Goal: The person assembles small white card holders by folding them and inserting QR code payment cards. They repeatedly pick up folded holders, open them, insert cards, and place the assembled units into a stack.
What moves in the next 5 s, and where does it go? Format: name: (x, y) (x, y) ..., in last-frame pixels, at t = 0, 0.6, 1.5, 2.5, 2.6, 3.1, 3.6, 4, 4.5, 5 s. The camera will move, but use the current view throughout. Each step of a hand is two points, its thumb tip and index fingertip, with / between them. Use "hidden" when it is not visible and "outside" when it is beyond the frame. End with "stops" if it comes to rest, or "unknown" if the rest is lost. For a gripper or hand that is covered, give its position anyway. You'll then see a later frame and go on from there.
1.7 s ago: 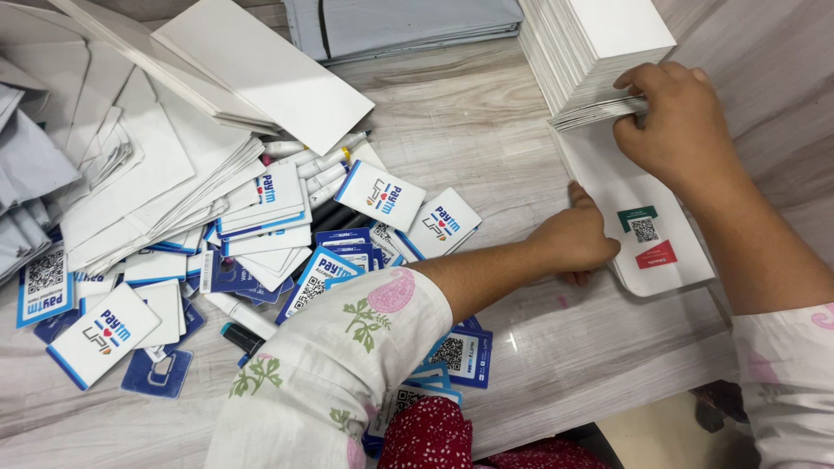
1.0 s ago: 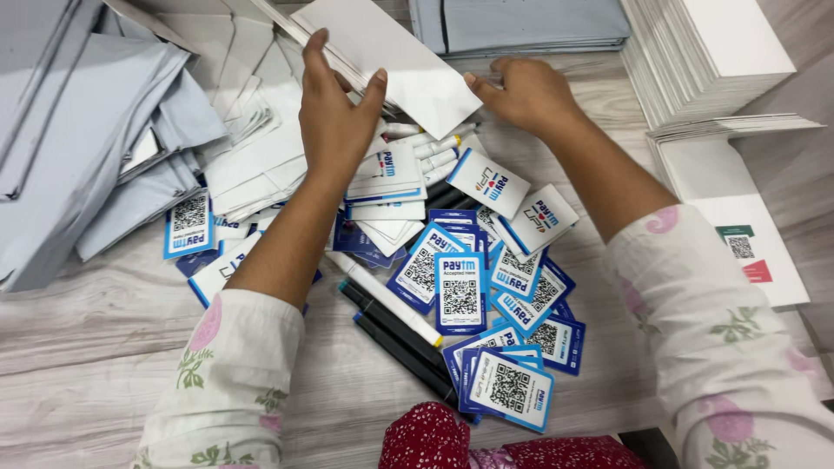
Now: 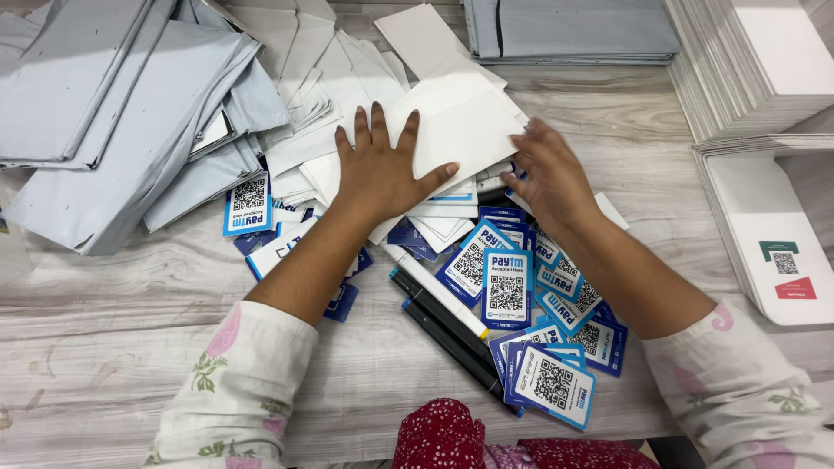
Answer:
bundle of flat white card sleeves: (450, 130) (432, 131) (479, 197) (497, 162) (490, 169) (494, 175) (554, 112) (490, 106) (460, 139) (448, 142)
left hand: (458, 171)/(412, 112) (444, 166)/(386, 110) (496, 222)/(439, 142) (473, 177)/(419, 110) (468, 175)/(420, 120) (490, 193)/(469, 109) (486, 171)/(461, 148) (393, 131)/(388, 115) (380, 132)/(379, 112) (350, 95)/(366, 109)
right hand: (513, 137)/(531, 120) (515, 150)/(511, 143) (514, 153)/(501, 140) (508, 144)/(515, 134) (507, 143)/(510, 132) (523, 139)/(529, 122) (627, 106)/(592, 88) (700, 84)/(666, 76) (626, 85)/(576, 81) (590, 93)/(554, 99)

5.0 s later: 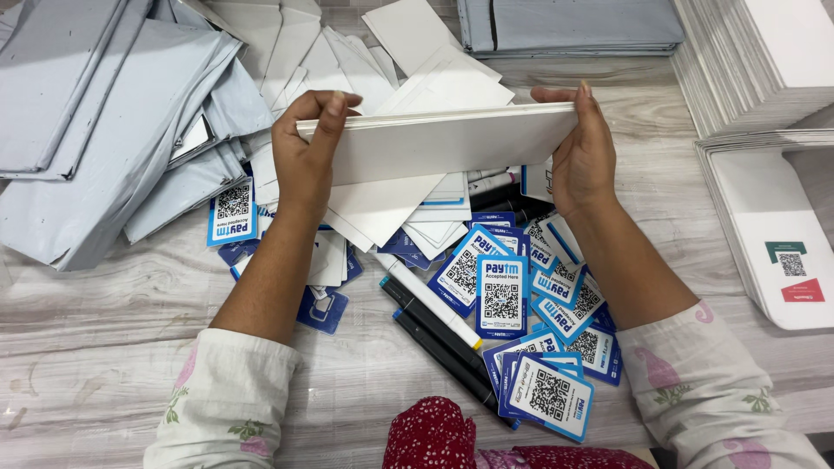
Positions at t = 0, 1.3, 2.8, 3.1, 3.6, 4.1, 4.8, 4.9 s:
bundle of flat white card sleeves: (440, 143) (668, 28) (801, 6) (812, 22) stops
bundle of flat white card sleeves: (387, 198) (387, 198) (387, 198) (387, 198) (424, 130) (477, 138) (563, 89) (537, 83)
left hand: (338, 98)/(355, 110) outside (796, 67)/(733, 28) (626, 159)/(606, 105) (421, 152)/(374, 110) (490, 207)/(455, 141) (432, 133)/(418, 109) (412, 119)/(402, 99)
right hand: (587, 91)/(550, 97) (760, 56)/(708, 56) outside outside (499, 144)/(494, 145) (510, 145)/(492, 146) (609, 96)/(585, 79) (643, 93)/(606, 66)

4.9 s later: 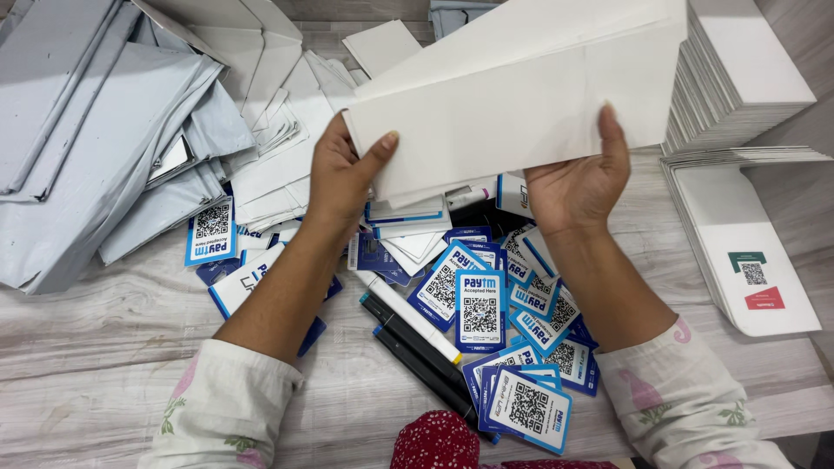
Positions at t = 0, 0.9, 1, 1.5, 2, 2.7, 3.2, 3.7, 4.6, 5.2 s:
bundle of flat white card sleeves: (515, 104) (446, 151) (445, 153) (445, 155) (438, 145) (655, 55) (764, 66) (779, 60) (765, 56) (765, 56)
flat white card sleeve: (384, 48) (384, 48) (384, 48) (384, 48) (384, 48) (384, 48) (384, 48) (384, 48) (430, 89) (439, 83)
left hand: (397, 138)/(386, 118) (317, 105)/(333, 138) (315, 104)/(337, 140) (324, 107)/(337, 127) (353, 122)/(330, 112) (615, 89)/(588, 64) (721, 91)/(695, 73) (729, 111)/(702, 72) (459, 117)/(423, 57) (454, 137)/(406, 63)
right hand: (613, 114)/(579, 89) (583, 120)/(552, 127) (574, 120)/(545, 128) (581, 117)/(539, 136) (560, 135)/(543, 153) (716, 114)/(668, 98) (788, 126)/(737, 107) (768, 98)/(730, 89) (562, 98)/(594, 62) (487, 109)/(497, 88)

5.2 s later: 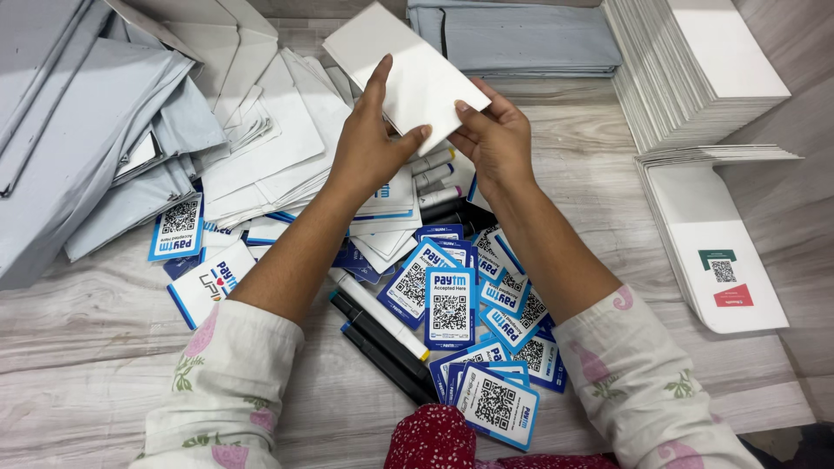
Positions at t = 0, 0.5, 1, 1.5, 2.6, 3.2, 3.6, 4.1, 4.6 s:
flat white card sleeve: (407, 76) (369, 129) (540, 56) (729, 47) (735, 44) (686, 50) stops
folded white holder with QR sticker: hidden hidden hidden hidden hidden hidden hidden (238, 30) (283, 173)
left hand: (427, 131)/(377, 56) (317, 124)/(214, 50) (421, 86)/(372, 24) (659, 141)/(683, 65) (635, 198)/(677, 134) (300, 144)/(273, 85) (207, 44)/(179, 19) outside (262, 67)/(251, 43)
right hand: (460, 103)/(470, 81) (471, 151)/(469, 141) (565, 94)/(543, 114) (767, 71)/(719, 79) (759, 51)/(782, 63) (408, 201)/(408, 150) (374, 231)/(373, 182) (379, 236)/(379, 183) (371, 224)/(414, 134)

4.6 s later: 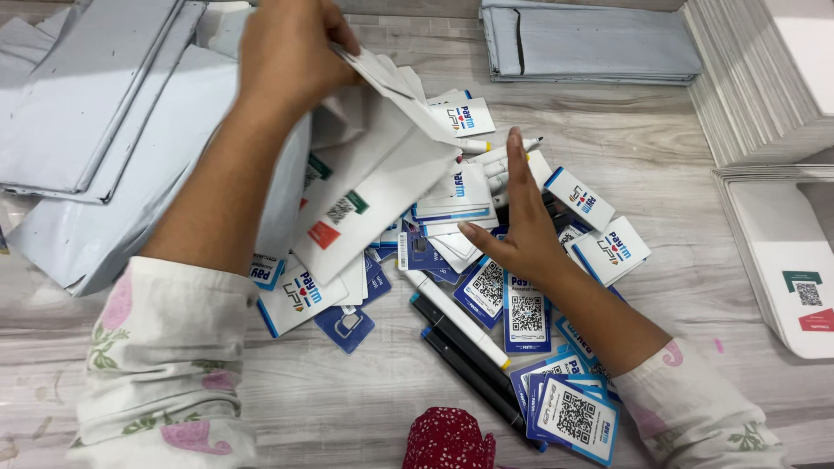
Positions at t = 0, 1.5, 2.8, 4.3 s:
folded white holder with QR sticker: (371, 176) (471, 246) (514, 180) (673, 200)
folded white holder with QR sticker: (332, 137) (427, 151) (472, 111) (472, 111)
left hand: (360, 74)/(353, 51) (462, 170)/(414, 134) (491, 169)/(471, 105) (586, 239)/(596, 132)
right hand: (461, 229)/(510, 141) (528, 158)/(528, 153) (590, 124)/(592, 102) (748, 108)/(755, 65)

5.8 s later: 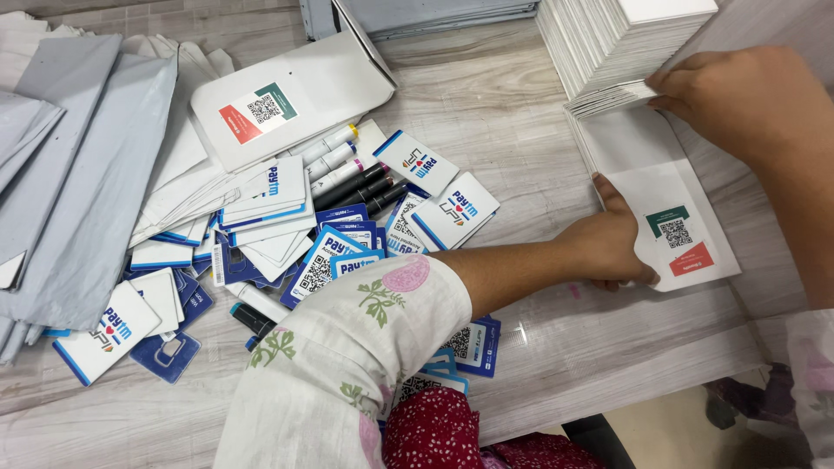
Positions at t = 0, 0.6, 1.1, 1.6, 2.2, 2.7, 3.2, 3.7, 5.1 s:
folded white holder with QR sticker: (658, 202) (594, 235) (594, 235) (594, 235) (594, 235) (594, 235) hidden hidden hidden
folded white holder with QR sticker: (297, 98) (297, 98) (305, 93) (292, 65) (426, 164) (635, 242) (639, 189) (647, 186) (535, 219)
bunch of grey plastic envelopes: (98, 176) (98, 176) (98, 176) (98, 176) (98, 176) (98, 176) (98, 176) (98, 176) (102, 149)
left hand: (650, 281)/(591, 183) (433, 162)/(433, 137) (289, 144)/(224, 61) (221, 94)/(204, 67) (373, 179)/(348, 97) (593, 260)/(567, 216) (617, 224)/(568, 162) (621, 223)/(585, 166) (113, 226)/(85, 145)
right hand: (656, 106)/(661, 78) (481, 150)/(477, 94) (366, 97)/(380, 40) (370, 94)/(377, 91) (491, 32)/(506, 36) (626, 146)/(639, 131) (669, 100)/(671, 57) (653, 113)/(651, 68) (230, 250)/(218, 206)

